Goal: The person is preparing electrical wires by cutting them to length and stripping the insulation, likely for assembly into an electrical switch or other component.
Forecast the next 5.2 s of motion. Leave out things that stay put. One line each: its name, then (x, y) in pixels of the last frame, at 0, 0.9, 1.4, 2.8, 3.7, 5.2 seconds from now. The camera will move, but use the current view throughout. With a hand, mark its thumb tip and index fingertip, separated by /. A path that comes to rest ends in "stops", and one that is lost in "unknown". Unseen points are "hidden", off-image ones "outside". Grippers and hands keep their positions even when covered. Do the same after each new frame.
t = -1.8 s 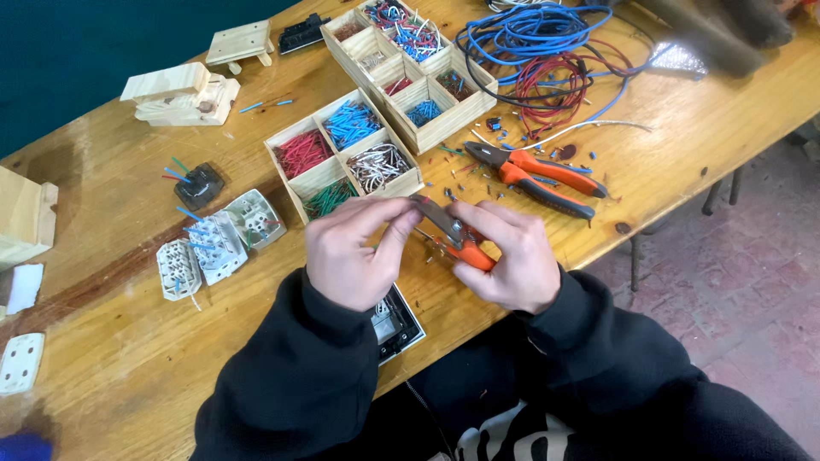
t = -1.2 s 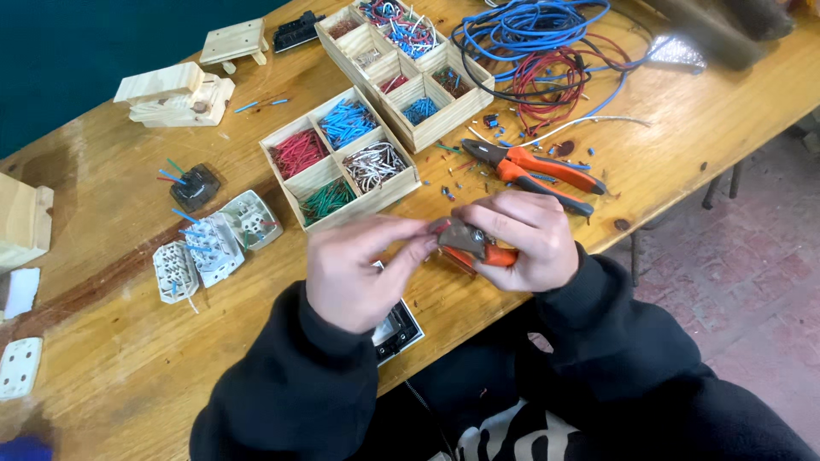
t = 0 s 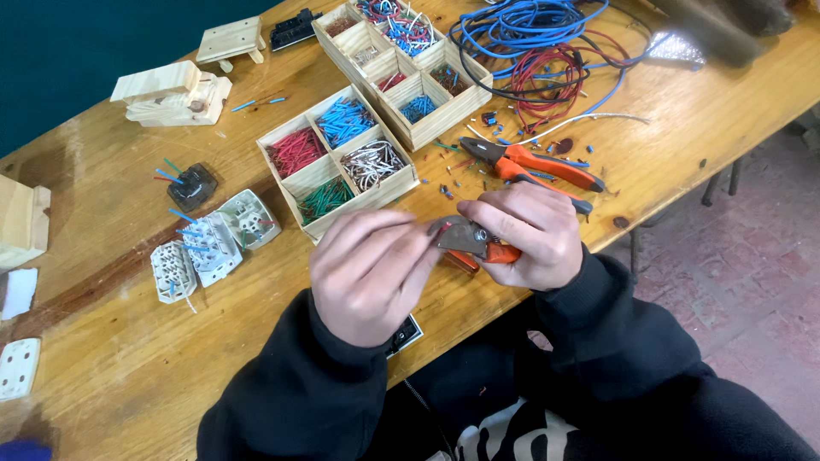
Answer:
short red wire piece: (438, 233) (448, 242) (438, 229) (438, 240) hidden (420, 219)
left hand: (439, 233)/(437, 236) (439, 246)/(449, 248) (434, 234)/(438, 245) (431, 246)/(446, 242) (437, 251)/(445, 209) (420, 229)/(431, 208)
right hand: (468, 233)/(462, 211) (476, 236)/(463, 223) (474, 231)/(462, 215) (472, 252)/(458, 225) (472, 238)/(458, 218) (483, 240)/(461, 214)

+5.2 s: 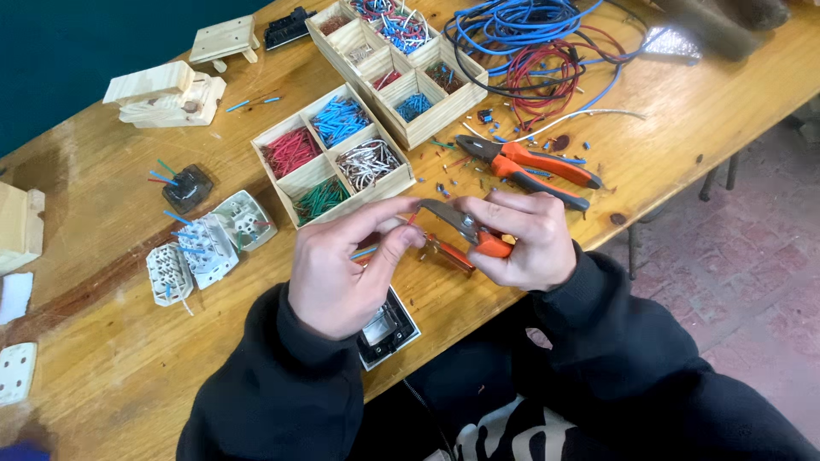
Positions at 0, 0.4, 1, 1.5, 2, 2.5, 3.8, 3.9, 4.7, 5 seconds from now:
orange-handled pruning shears: (477, 234) (513, 205) (569, 201) (512, 181) (455, 201) (437, 193) stops
short red wire piece: (413, 216) (422, 219) (460, 245) (451, 245) (386, 222) (413, 236) (425, 232) (420, 229) (373, 224) (382, 222)
left hand: (413, 227)/(423, 206) (419, 228)/(431, 220) (450, 247)/(464, 253) (445, 248)/(450, 254) (402, 221)/(405, 217) (409, 230)/(414, 242) (415, 231)/(422, 235) (411, 225)/(417, 228) (387, 219)/(389, 228) (386, 221)/(388, 227)
right hand: (478, 237)/(455, 211) (484, 226)/(475, 200) (546, 204)/(542, 178) (495, 194)/(480, 173) (452, 217)/(466, 182) (425, 235)/(423, 236) (441, 227)/(438, 227) (438, 224)/(437, 225) (500, 194)/(518, 158) (504, 186)/(521, 154)

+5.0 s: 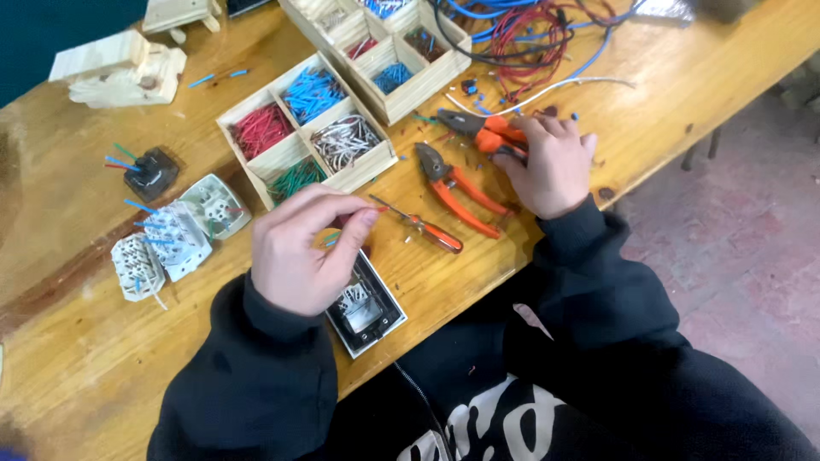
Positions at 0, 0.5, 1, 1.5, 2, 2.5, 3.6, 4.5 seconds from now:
orange and grey combination pliers: (502, 136) (497, 188) (406, 222) (382, 220) stops
short red wire piece: (369, 210) (291, 246) (273, 302) (287, 296) (290, 282) stops
left hand: (374, 208)/(376, 214) (305, 240)/(304, 241) (262, 305)/(277, 298) (272, 301)/(284, 302) (288, 293)/(289, 286) (290, 286)/(284, 283) stops
right hand: (496, 164)/(513, 129) (482, 224)/(465, 224) (372, 194)/(353, 185) (360, 172)/(339, 177) (381, 165)/(357, 182) (379, 170)/(358, 183) (382, 178)/(363, 189) (383, 177)/(360, 189)

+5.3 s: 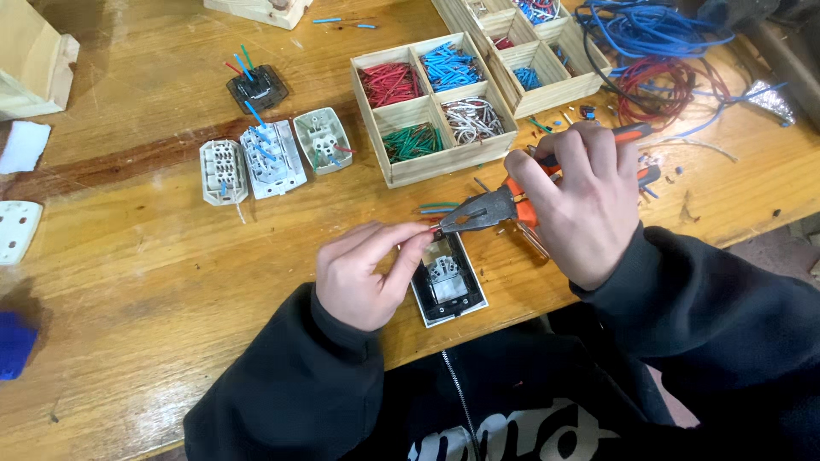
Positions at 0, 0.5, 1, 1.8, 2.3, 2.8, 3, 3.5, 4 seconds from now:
orange and grey combination pliers: (521, 199) (523, 192) (519, 199) (523, 195) (519, 199) (521, 197) (521, 198) (562, 165) (609, 155)
left hand: (427, 236)/(427, 227) (423, 231)/(422, 228) (429, 236)/(428, 233) (427, 236)/(425, 230) (428, 237)/(428, 232) (430, 234)/(431, 228) (430, 233)/(433, 228) (426, 223)/(425, 220) (441, 231)/(444, 232)
right hand: (536, 159)/(521, 165) (548, 158)/(519, 151) (529, 158)/(517, 158) (534, 154)/(517, 153) (549, 152)/(521, 161) (548, 151)/(522, 157) (532, 162)/(521, 162) (523, 185)/(565, 154) (579, 161)/(625, 161)

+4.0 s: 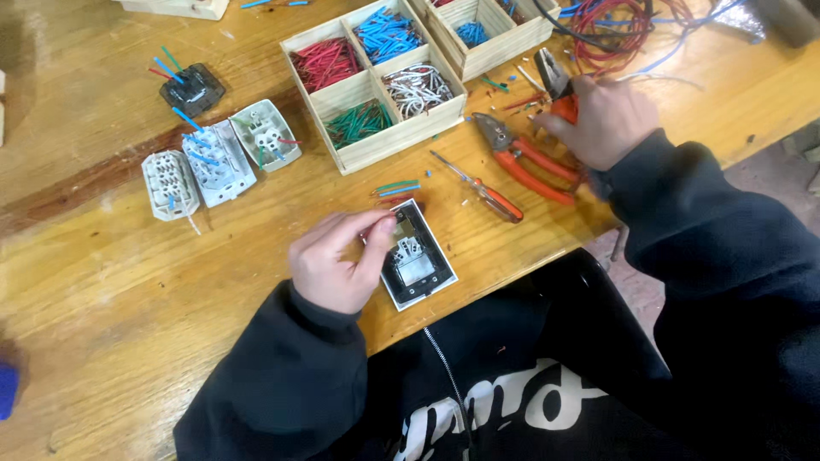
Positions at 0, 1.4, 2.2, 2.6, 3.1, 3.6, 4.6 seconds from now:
short red wire piece: (382, 224) (392, 219) (358, 159) hidden hidden hidden hidden
left hand: (386, 217)/(389, 217) (392, 225)/(397, 220) (346, 181)/(337, 149) (353, 173)/(351, 156) (355, 172)/(349, 152) (349, 150)/(350, 145) (359, 162)/(354, 172)
right hand: (537, 115)/(585, 108) (387, 213)/(391, 213) (374, 165)/(364, 159) (349, 63)/(352, 69) (361, 54)/(358, 53) (432, 119)/(428, 111) (442, 133)/(439, 133)

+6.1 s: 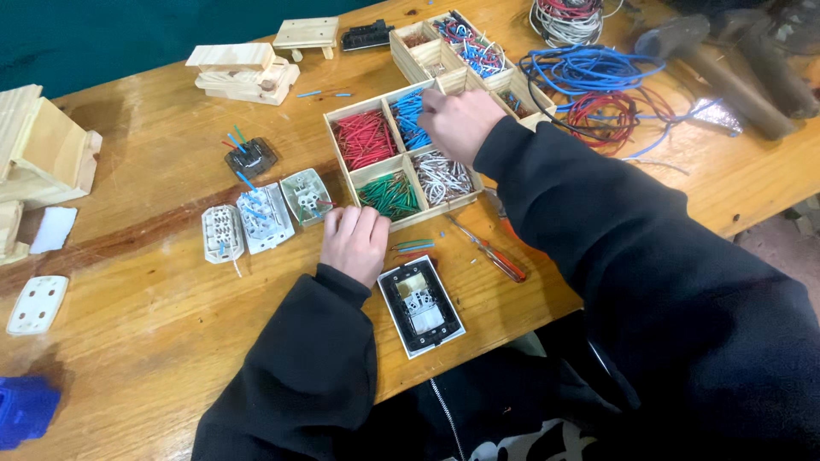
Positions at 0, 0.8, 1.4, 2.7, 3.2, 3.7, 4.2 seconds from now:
left hand: (386, 222)/(381, 231) (369, 220)/(379, 232) stops
right hand: (428, 127)/(436, 129) (433, 125)/(434, 121) (431, 119)/(431, 119) (419, 115)/(423, 117) (430, 122)/(426, 133) (417, 131)/(424, 132) (409, 107)/(409, 107)

